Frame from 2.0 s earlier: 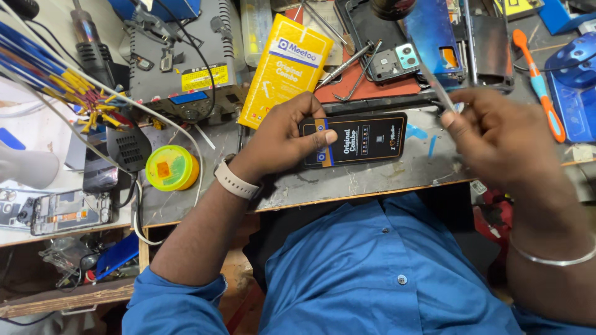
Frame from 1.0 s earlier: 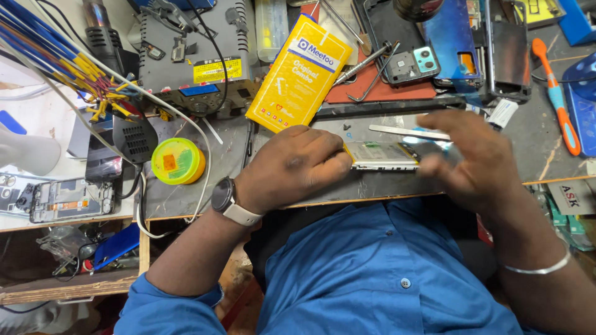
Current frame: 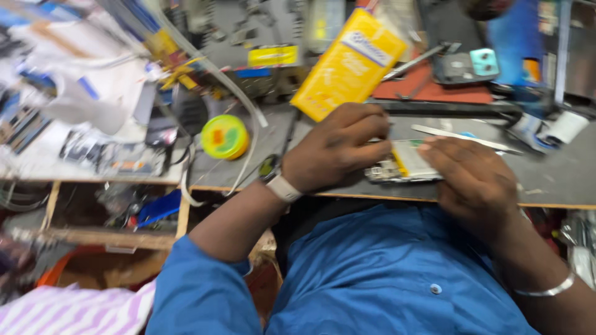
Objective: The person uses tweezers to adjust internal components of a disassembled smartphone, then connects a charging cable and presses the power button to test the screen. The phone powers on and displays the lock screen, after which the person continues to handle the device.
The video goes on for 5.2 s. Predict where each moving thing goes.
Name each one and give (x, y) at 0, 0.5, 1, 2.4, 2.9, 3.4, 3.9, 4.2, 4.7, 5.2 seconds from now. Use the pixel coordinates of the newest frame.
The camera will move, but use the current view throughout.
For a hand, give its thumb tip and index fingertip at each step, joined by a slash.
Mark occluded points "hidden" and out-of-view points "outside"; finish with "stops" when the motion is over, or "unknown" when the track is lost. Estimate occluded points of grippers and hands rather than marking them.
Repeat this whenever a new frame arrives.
disassembled smartphone with black screen film: (410, 161) (429, 134) (430, 117) (269, 72) (175, 92) (311, 130) (324, 161) (275, 223) (291, 258) (366, 156)
dark blue charging cable: hidden hidden (62, 179) (321, 182) (337, 205) (356, 247) (421, 230) (431, 220) (431, 240) (432, 147)
left hand: (376, 159)/(385, 146) (269, 158)/(222, 130) (111, 222)/(64, 216) (236, 94)/(244, 71) (149, 121)/(165, 105) (294, 135)/(301, 121) (325, 155)/(338, 138) (280, 223)/(281, 226) (303, 259)/(300, 245) (364, 141)/(373, 130)
right hand: (447, 169)/(423, 144) (454, 146)/(444, 133) (457, 131)/(452, 124) (379, 249)/(362, 238) (535, 257)/(521, 242) (595, 198)/outside (511, 127)/(512, 116) (500, 129)/(530, 114) (447, 120)/(454, 111) (534, 151)/(502, 136)

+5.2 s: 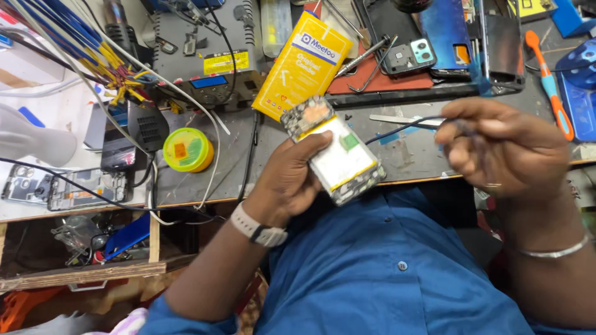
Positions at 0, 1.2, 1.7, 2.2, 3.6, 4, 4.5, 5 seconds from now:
disassembled smartphone with black screen film: (332, 151) (331, 125) (332, 121) (339, 118) (375, 147) (372, 150) (366, 139) (349, 142)
dark blue charging cable: (391, 133) (364, 198) (358, 201) (356, 200) (352, 207) (350, 208) (366, 208) (367, 211)
left hand: (329, 136)/(336, 125) (340, 136)/(333, 112) (348, 136)/(338, 114) (360, 136)/(351, 115) (335, 153)/(346, 139) (344, 164)/(342, 140) (348, 135)/(335, 137) (332, 136)/(318, 140)
right hand: (478, 125)/(449, 115) (396, 158)/(404, 145) (396, 158)/(405, 146) (382, 176)/(416, 118) (420, 143)/(399, 131) (414, 146)/(394, 132) (398, 147)/(383, 125) (379, 149)/(363, 127)

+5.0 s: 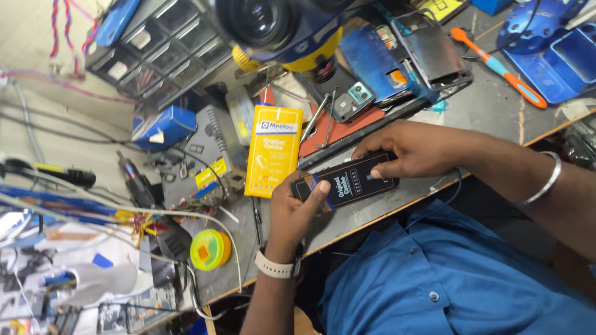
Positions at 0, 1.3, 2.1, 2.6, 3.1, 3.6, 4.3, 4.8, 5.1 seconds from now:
disassembled smartphone with black screen film: (346, 182) (357, 171) (361, 166) (362, 166) (362, 166) (362, 147) (365, 154) (372, 157) (361, 161)
dark blue charging cable: (391, 240) (405, 235) (413, 224) (414, 227) (409, 230) (410, 230) (400, 259) (405, 257) (395, 267)
left hand: (327, 185)/(319, 191) (343, 180)/(333, 178) (342, 180)/(334, 165) (345, 178)/(337, 167) (348, 178)/(337, 166) (347, 157)/(338, 143) (348, 161)/(337, 146) (355, 166)/(343, 153) (344, 170)/(334, 159)
right hand: (375, 178)/(354, 163) (388, 160)/(370, 142) (402, 147)/(391, 135) (408, 144)/(395, 132) (406, 150)/(390, 139) (409, 143)/(397, 130) (418, 150)/(405, 137) (421, 156)/(412, 147) (408, 158)/(400, 149)

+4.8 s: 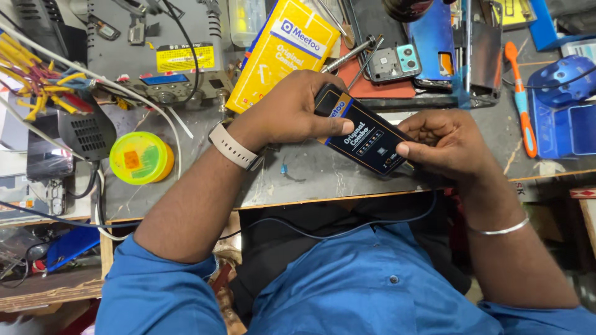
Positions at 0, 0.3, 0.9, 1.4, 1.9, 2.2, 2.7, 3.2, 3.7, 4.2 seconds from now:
disassembled smartphone with black screen film: (363, 130) (352, 130) (350, 123) (351, 113) (359, 117) (357, 119) (355, 111) (356, 109) (352, 110) (357, 115)
dark blue charging cable: (345, 233) (333, 238) (336, 237) (329, 231) (324, 235) (327, 235) (333, 236) (341, 236) (343, 236) (338, 232)
left hand: (349, 133)/(340, 113) (338, 132)/(329, 115) (341, 122)/(334, 100) (339, 105)/(341, 91) (360, 84)/(356, 87) (359, 85)/(357, 88) (357, 85)/(348, 84) (356, 82)/(344, 83) (352, 82)/(339, 83) (354, 93)/(344, 89)
right hand: (404, 150)/(398, 137) (392, 147)/(386, 134) (388, 148)/(376, 131) (385, 147)/(376, 134) (392, 152)/(383, 133) (393, 153)/(382, 133) (390, 141)/(381, 122) (440, 144)/(446, 125) (441, 122)/(452, 109) (389, 140)/(407, 107)

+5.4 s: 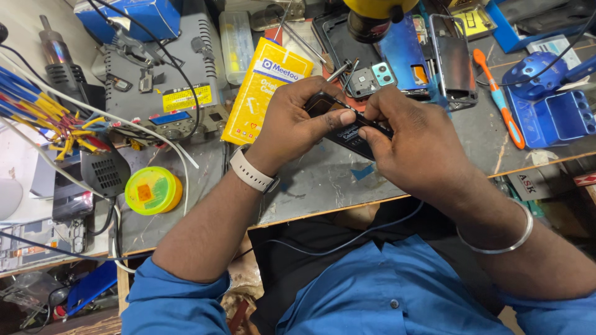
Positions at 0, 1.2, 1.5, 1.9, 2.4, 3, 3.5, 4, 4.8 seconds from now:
disassembled smartphone with black screen film: (352, 126) (352, 126) (353, 125) (353, 126) (352, 127) (351, 124) (371, 134) (380, 141) (379, 140)
dark blue charging cable: (346, 244) (346, 243) (346, 244) (347, 243) (346, 241) (345, 239) (343, 227) stops
left hand: (350, 121)/(346, 106) (354, 110)/(347, 107) (355, 108)/(347, 107) (355, 105)/(346, 107) (351, 103)/(343, 103) (349, 101)/(339, 103) (358, 144)/(347, 101) (357, 143)/(353, 125) (352, 130)/(350, 119)
right hand: (363, 133)/(374, 114) (365, 128)/(373, 111) (366, 127)/(374, 114) (365, 127)/(372, 114) (363, 129)/(363, 110) (367, 148)/(372, 136) (411, 141)/(401, 122) (415, 149)/(404, 128) (417, 151)/(403, 128)

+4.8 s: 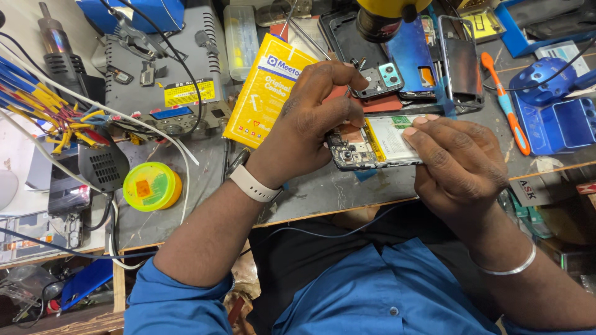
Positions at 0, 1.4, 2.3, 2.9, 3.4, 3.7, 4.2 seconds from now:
disassembled smartphone with black screen film: (384, 141) (376, 132) (363, 135) (378, 132) (378, 120) (373, 133) (382, 140)
dark blue charging cable: (346, 234) (346, 234) (351, 251) (306, 247) (320, 231) (344, 243) (352, 240)
left hand: (356, 131)/(355, 120) (360, 139)/(357, 116) (360, 129)/(342, 100) (371, 132)/(359, 101) (373, 117)/(363, 98) (367, 132)/(352, 111) (371, 153)/(359, 133)
right hand: (422, 155)/(409, 130) (403, 140)/(400, 124) (378, 156)/(366, 141) (383, 152)/(384, 136) (383, 127)/(387, 115) (381, 138)/(386, 108) (382, 146)/(388, 129)

